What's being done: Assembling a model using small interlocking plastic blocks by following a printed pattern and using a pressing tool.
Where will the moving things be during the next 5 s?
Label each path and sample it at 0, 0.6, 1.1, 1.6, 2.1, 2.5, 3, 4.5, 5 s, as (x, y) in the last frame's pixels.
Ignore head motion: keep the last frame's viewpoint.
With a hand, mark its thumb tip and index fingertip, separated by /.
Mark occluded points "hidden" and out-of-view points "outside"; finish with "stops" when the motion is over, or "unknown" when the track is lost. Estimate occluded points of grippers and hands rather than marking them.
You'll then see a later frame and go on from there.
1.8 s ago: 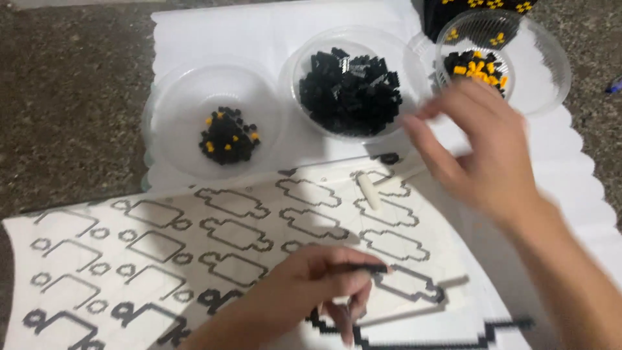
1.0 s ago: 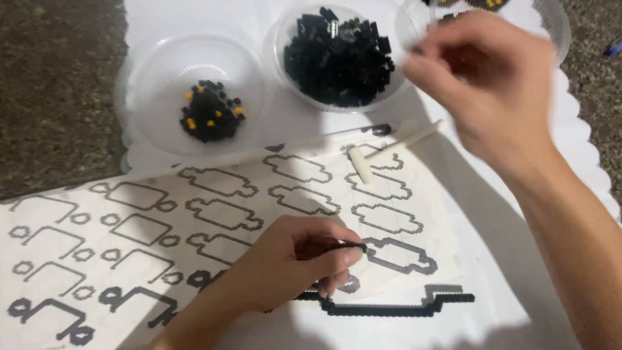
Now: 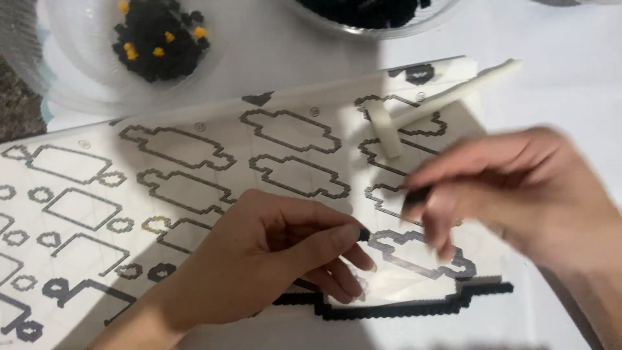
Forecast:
black interlocking block frame: (374, 311) (368, 316) (369, 329) (372, 318) (369, 319) (368, 319) (368, 317) (371, 315) (391, 332)
small black block: (416, 198) (381, 225) (380, 227) (383, 226) (382, 227) (382, 229) (383, 227) (369, 222) hidden
left hand: (351, 238)/(373, 246) (343, 233)/(375, 231) (344, 232)/(374, 233) (344, 235)/(377, 229) (344, 235)/(377, 238) (346, 237)/(378, 248) (346, 239)/(375, 243) (348, 232)/(364, 246) (353, 248)/(340, 213)
right hand: (438, 202)/(409, 187) (398, 233)/(376, 212) (398, 234)/(373, 215) (396, 230)/(377, 216) (398, 233)/(378, 215) (399, 235)/(378, 217) (398, 233)/(378, 215) (381, 229)/(366, 219) (417, 218)/(410, 186)

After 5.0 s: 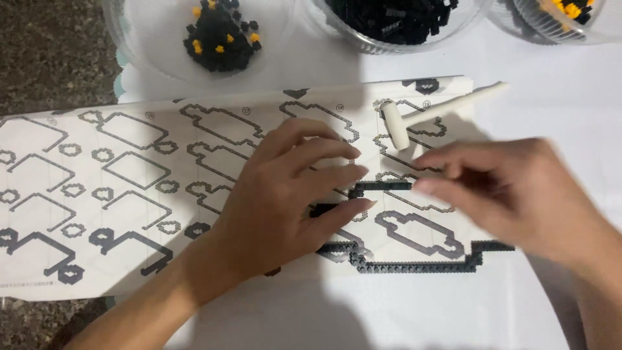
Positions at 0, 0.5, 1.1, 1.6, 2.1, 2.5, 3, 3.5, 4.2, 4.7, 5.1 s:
black interlocking block frame: (398, 267) (407, 262) (405, 253) (406, 252) (406, 251) (406, 249) (411, 248) (418, 253) (362, 287) (355, 298) (368, 282)
small white plastic hammer: (431, 112) (449, 118) (452, 157) (470, 157) (450, 160) (500, 159) (447, 100) (417, 114) stops
left hand: (373, 203)/(363, 176) (368, 202)/(374, 186) (365, 195)/(380, 172) (366, 194)/(377, 175) (365, 196)/(375, 175) (365, 196)/(375, 175) (371, 197)/(370, 163) (386, 202)/(384, 172) (375, 224)/(380, 231) (368, 230)/(382, 234) (368, 220)/(383, 220)
right hand: (421, 194)/(416, 171) (504, 120)/(515, 103) (495, 101)/(520, 152) (513, 93)/(508, 143) (495, 103)/(506, 160) (515, 90)/(527, 159) (539, 64)/(514, 103) (406, 202)/(407, 179) (431, 118)/(438, 115) (400, 12)/outside unknown

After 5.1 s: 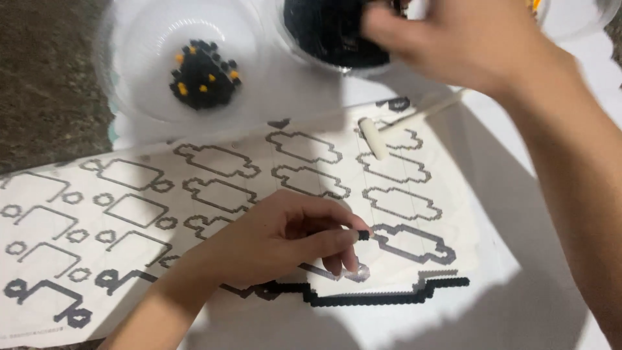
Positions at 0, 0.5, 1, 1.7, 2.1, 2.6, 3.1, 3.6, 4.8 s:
black interlocking block frame: (355, 300) (352, 293) (353, 275) (334, 296) (363, 230) (372, 248) (376, 236) (399, 252) (409, 247)
small black block: hidden (424, 133) (411, 139) (414, 135) (414, 134) (412, 135) (412, 136) (410, 138) (405, 138)
left hand: (349, 241)/(365, 238) (347, 232)/(366, 239) (291, 147)/(359, 193) (318, 262)/(365, 205) outside/(398, 256) outside/(410, 326) outside/(378, 334) outside/(404, 309) (391, 346)/(398, 309)

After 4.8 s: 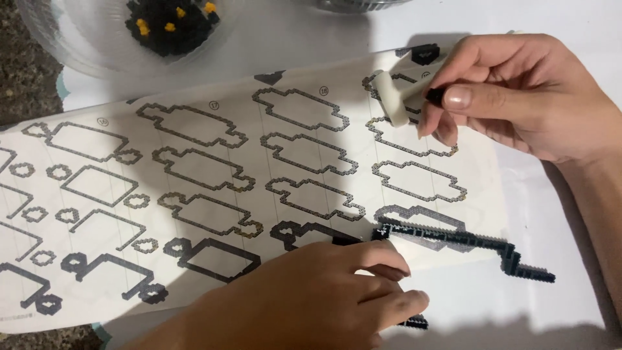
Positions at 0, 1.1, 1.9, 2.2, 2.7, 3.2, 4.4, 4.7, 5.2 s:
black interlocking block frame: (432, 234) (434, 234) (432, 233) (455, 247) (466, 244) (454, 212) (452, 208) (448, 204) (447, 204)
left hand: outside/(415, 305) (411, 338)/(421, 313) outside/(426, 319) outside/(448, 330) outside/(480, 304) outside/(469, 274) (383, 320)/(341, 287) (384, 330)/(368, 288) (375, 286)/(353, 294)

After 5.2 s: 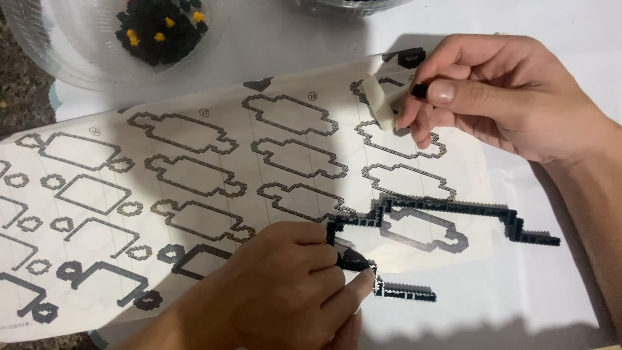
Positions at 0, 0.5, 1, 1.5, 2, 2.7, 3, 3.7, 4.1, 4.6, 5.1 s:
left hand: (365, 287)/(345, 296) (372, 312)/(378, 300) (370, 308)/(371, 301) (372, 313)/(374, 303) (382, 322)/(392, 308) (377, 321)/(392, 302) (377, 319)/(393, 303) (382, 320)/(411, 302) (386, 322)/(411, 301) (385, 326)/(414, 301) (403, 328)/(434, 301)
right hand: (434, 92)/(417, 91) (434, 92)/(416, 93) (435, 91)/(415, 92) (433, 91)/(415, 93) (432, 91)/(416, 95) (431, 92)/(417, 93) (433, 89)/(417, 93) (434, 88)/(432, 101) (432, 90)/(424, 97) (428, 90)/(431, 108) (429, 90)/(422, 98)

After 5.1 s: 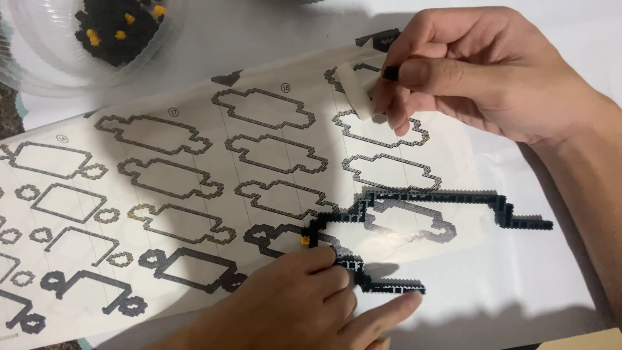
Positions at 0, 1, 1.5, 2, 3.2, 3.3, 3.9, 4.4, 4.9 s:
black interlocking block frame: (420, 195) (424, 220) (345, 289) (368, 270) (330, 268) (329, 271) (322, 268) stops
small black block: (392, 73) (391, 72) (385, 93) (389, 91) (333, 187) (333, 185) stops
left hand: (386, 322)/(417, 294) (385, 308)/(399, 286) (359, 277)/(374, 280) (322, 209)/(347, 215) (304, 187)/(328, 214) (304, 185)/(325, 219) (298, 181)/(320, 220) (304, 182)/(327, 213) (302, 184)/(328, 215)
right hand: (402, 73)/(396, 82) (402, 80)/(388, 76) (398, 100)/(385, 93) (399, 97)/(380, 88) (349, 185)/(334, 185) (348, 183)/(334, 183) stops

